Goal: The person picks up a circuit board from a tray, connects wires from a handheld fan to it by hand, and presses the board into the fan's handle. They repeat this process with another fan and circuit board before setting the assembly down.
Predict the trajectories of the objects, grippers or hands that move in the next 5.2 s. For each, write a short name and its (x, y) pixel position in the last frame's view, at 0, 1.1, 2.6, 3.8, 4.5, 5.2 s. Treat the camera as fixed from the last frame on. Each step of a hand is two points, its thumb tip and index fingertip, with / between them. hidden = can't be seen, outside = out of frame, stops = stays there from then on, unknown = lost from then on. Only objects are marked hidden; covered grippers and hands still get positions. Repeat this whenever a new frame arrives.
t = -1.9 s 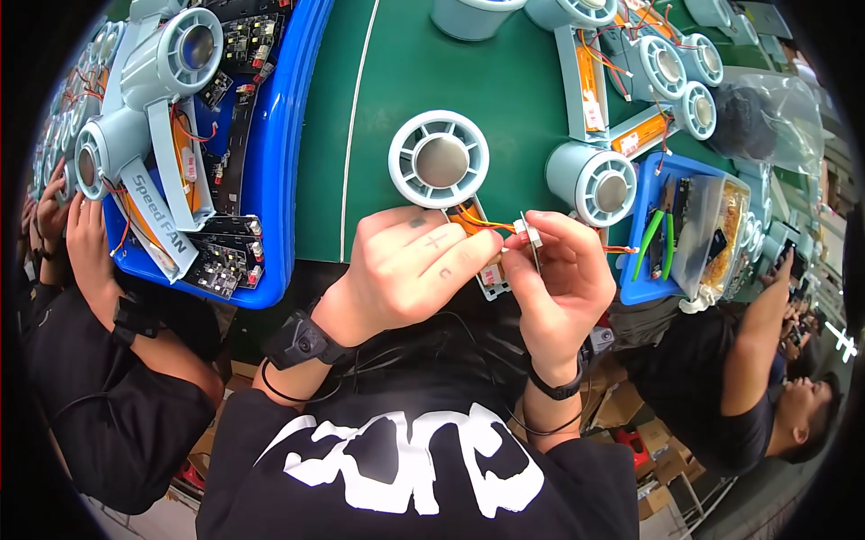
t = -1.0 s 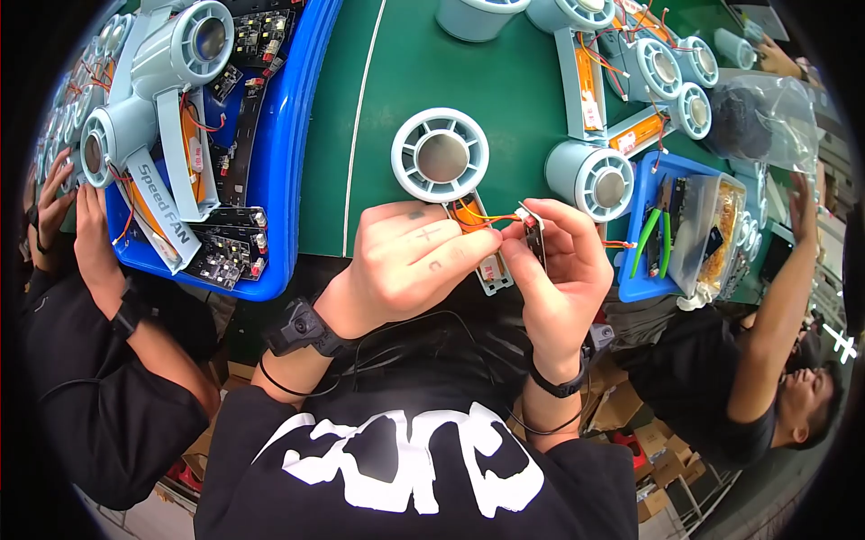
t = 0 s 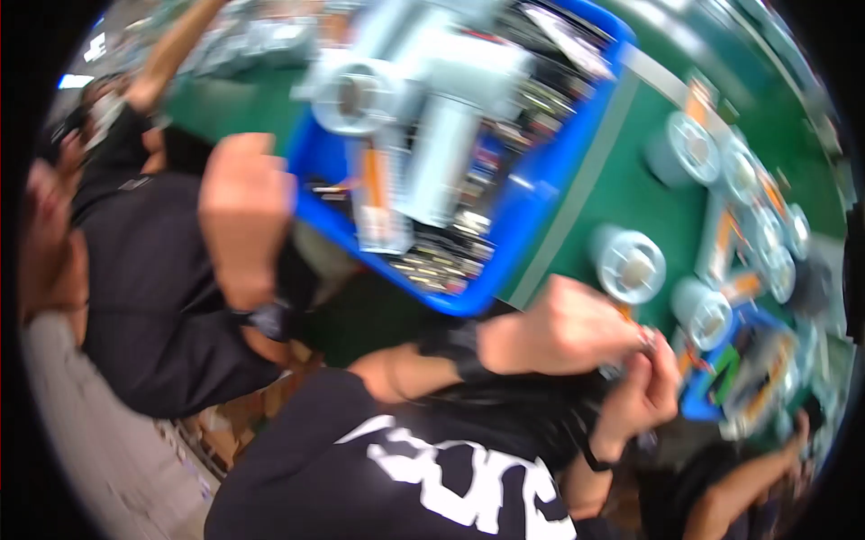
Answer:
black circuit board: (650, 347) (656, 324) (649, 340) (654, 330) (658, 369) (651, 367)
left hand: (629, 343)/(637, 336) (637, 321)/(651, 316) (637, 332)/(655, 325) (640, 333)/(651, 322) (629, 354)/(655, 347) (628, 354)/(642, 347)
right hand: (640, 356)/(655, 337) (643, 333)/(662, 315) (645, 346)/(655, 325) (653, 344)/(658, 326) (658, 377)/(658, 356) (650, 376)/(657, 359)

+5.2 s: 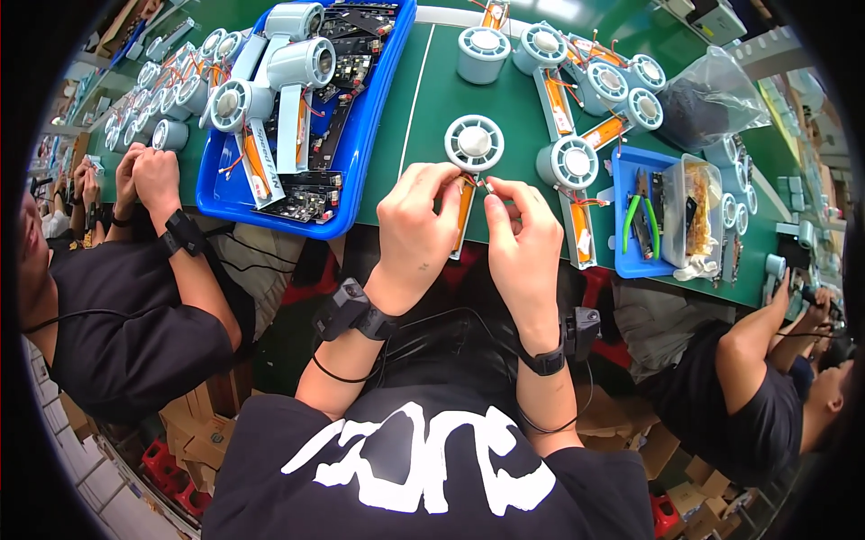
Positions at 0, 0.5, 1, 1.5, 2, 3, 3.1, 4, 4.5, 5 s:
light blue handheld fan: (470, 165) (470, 167) (461, 170) (448, 169) (428, 170) outside outside outside stops
black circuit board: (489, 190) (483, 201) (466, 211) (439, 202) (410, 196) hidden hidden hidden hidden hidden
light blue handheld fan: (485, 45) (485, 45) (485, 45) (485, 45) (485, 45) (485, 45) (485, 45) (485, 45) (469, 69) (454, 178)
left hand: (456, 187)/(461, 171) (447, 208)/(455, 183) (422, 218)/(436, 185) (409, 222)/(427, 186) (380, 231)/(394, 189) (360, 223)/(352, 216) (359, 236)/(349, 228) (385, 204)/(377, 205) (390, 230)/(380, 233) (389, 273)/(372, 276)
right hand: (492, 197)/(493, 182) (480, 207)/(484, 188) (458, 208)/(467, 183) (435, 204)/(444, 181) (410, 199)/(429, 178) outside outside (82, 278)/(68, 239) (429, 95)/(384, 50) (415, 267)/(341, 225)

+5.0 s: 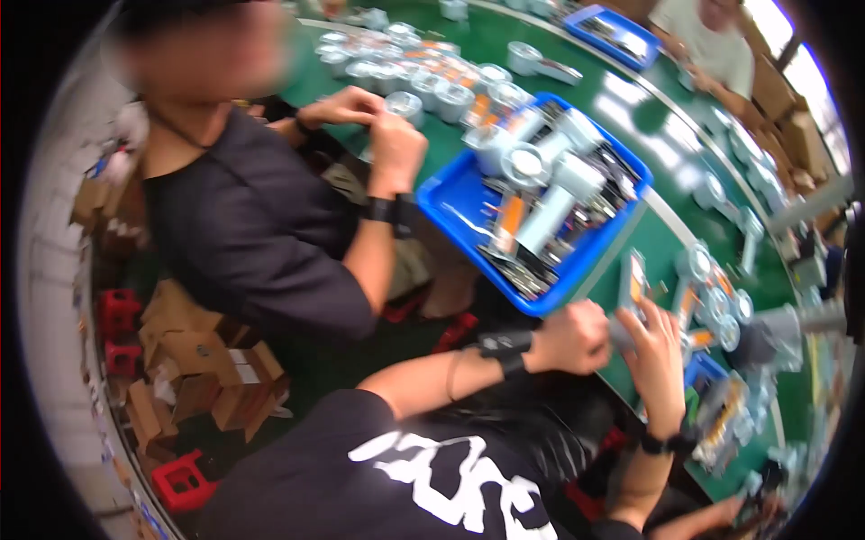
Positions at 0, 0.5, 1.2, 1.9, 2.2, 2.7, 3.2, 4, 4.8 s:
light blue handheld fan: (629, 313) (633, 325) (649, 294) (655, 290) stops
black circuit board: hidden hidden hidden hidden (541, 258) (629, 315) (659, 278) (647, 280) (646, 282)
left hand: (603, 347)/(595, 343) (611, 359)/(611, 358) (617, 324)/(626, 313) (607, 321)/(618, 303) (609, 322)/(623, 298) (639, 305)/(646, 299) (661, 281)/(663, 267) (646, 283)/(649, 271) (644, 286)/(649, 274)
right hand: (629, 352)/(625, 312) (630, 366)/(657, 331) (672, 274)/(656, 253) (543, 265)/(542, 252) (567, 279)/(568, 270) (635, 338)/(629, 337) (668, 284)/(674, 276) (656, 285)/(663, 280) (650, 289)/(657, 283)

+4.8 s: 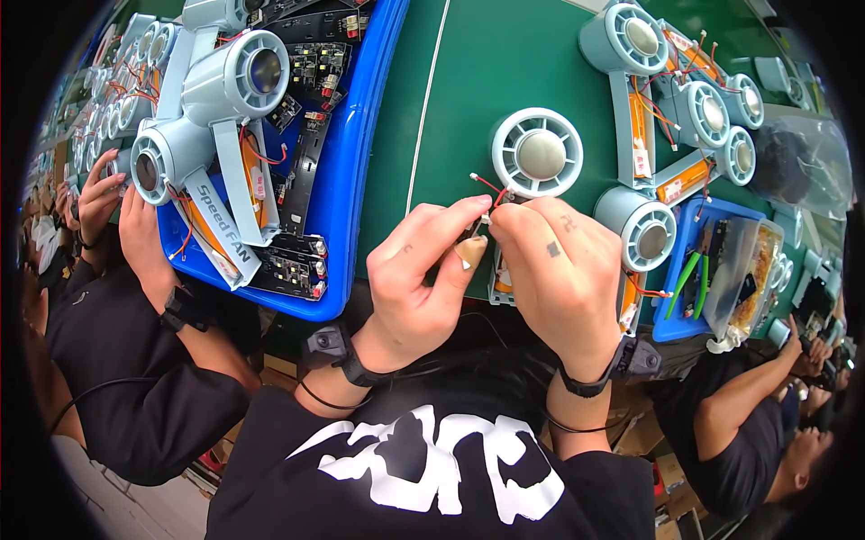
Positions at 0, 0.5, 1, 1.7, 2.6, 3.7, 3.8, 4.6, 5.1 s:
black circuit board: (477, 228) (463, 265) (465, 262) (490, 309) (441, 508) (503, 455) (504, 454) (545, 316) (567, 282)
left hand: (475, 242)/(479, 197) (446, 277)/(475, 228) (442, 275)/(470, 230) (421, 313)/(437, 256) (403, 499)/(399, 497) (420, 495)/(409, 482) (419, 488)/(408, 478) (475, 322)/(478, 314) (529, 275)/(541, 271)
right hand: (504, 228)/(510, 216) (480, 254)/(498, 230) (469, 254)/(486, 238) (480, 330)/(500, 298) (449, 521)/(438, 496) (518, 452)/(532, 409) (498, 443)/(525, 403) (513, 308)/(552, 281) (544, 301)/(573, 265)

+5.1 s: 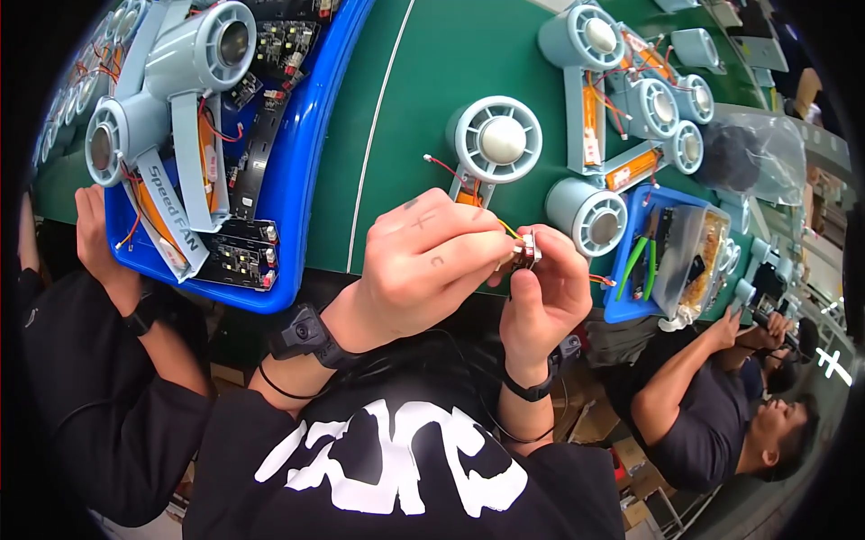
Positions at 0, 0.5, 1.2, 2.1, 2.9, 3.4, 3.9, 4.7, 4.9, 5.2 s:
black circuit board: (528, 251) (521, 235) (512, 244) (505, 244) (531, 287) (536, 270) (509, 250) (507, 240) (506, 244) (502, 251)
left hand: (490, 244)/(507, 236) (485, 234)/(495, 210) (482, 233)/(486, 216) (496, 251)/(497, 211) (485, 233)/(480, 203) (484, 249)/(498, 247) (478, 243)/(490, 233) (484, 238)/(500, 222) (484, 238)/(501, 222) (479, 250)/(488, 232)
right hand: (506, 272)/(535, 233) (486, 253)/(522, 225) (475, 251)/(507, 231) (470, 268)/(498, 236) (542, 285)/(552, 243) (514, 279)/(548, 250) (479, 267)/(512, 242) (508, 255)/(518, 221) (505, 259)/(510, 227) (501, 265)/(504, 234)

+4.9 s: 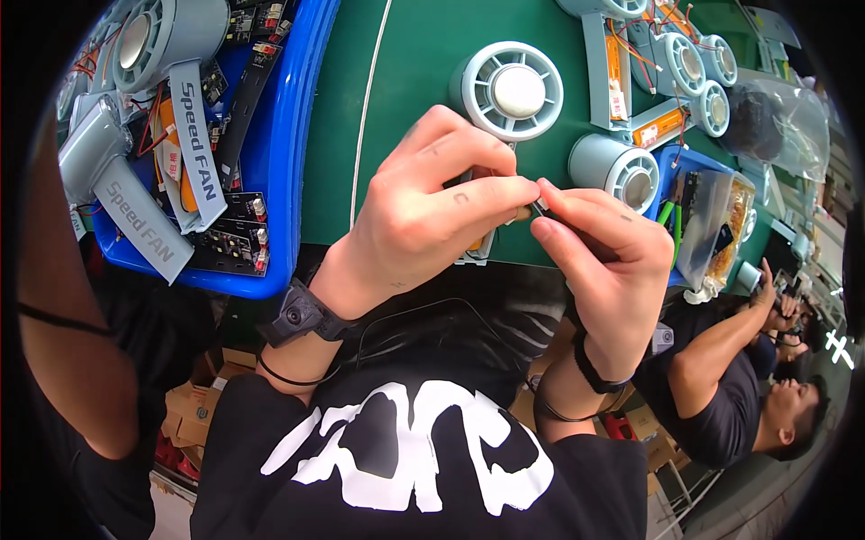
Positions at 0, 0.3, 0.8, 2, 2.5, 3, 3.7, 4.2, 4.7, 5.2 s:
light blue handheld fan: (504, 117) (504, 117) (497, 127) (508, 133) (505, 134) (502, 138) (494, 138) (480, 132) hidden hidden
black circuit board: (538, 208) (532, 217) (570, 218) (557, 288) (544, 281) (530, 278) (498, 291) (455, 258) hidden hidden
left hand: (511, 202)/(533, 182) (504, 215)/(516, 193) (495, 233)/(503, 185) (504, 256)/(506, 235) (472, 285)/(500, 239) (462, 291)/(492, 245) (417, 290)/(442, 227) (370, 324)/(400, 266) (390, 364)/(420, 339) (360, 360)/(384, 339)
right hand: (536, 226)/(541, 187) (532, 233)/(534, 196) (577, 235)/(562, 187) (540, 304)/(564, 263) (537, 294)/(571, 259) (521, 290)/(551, 254) (486, 277)/(515, 242) (440, 258)/(480, 223) unknown

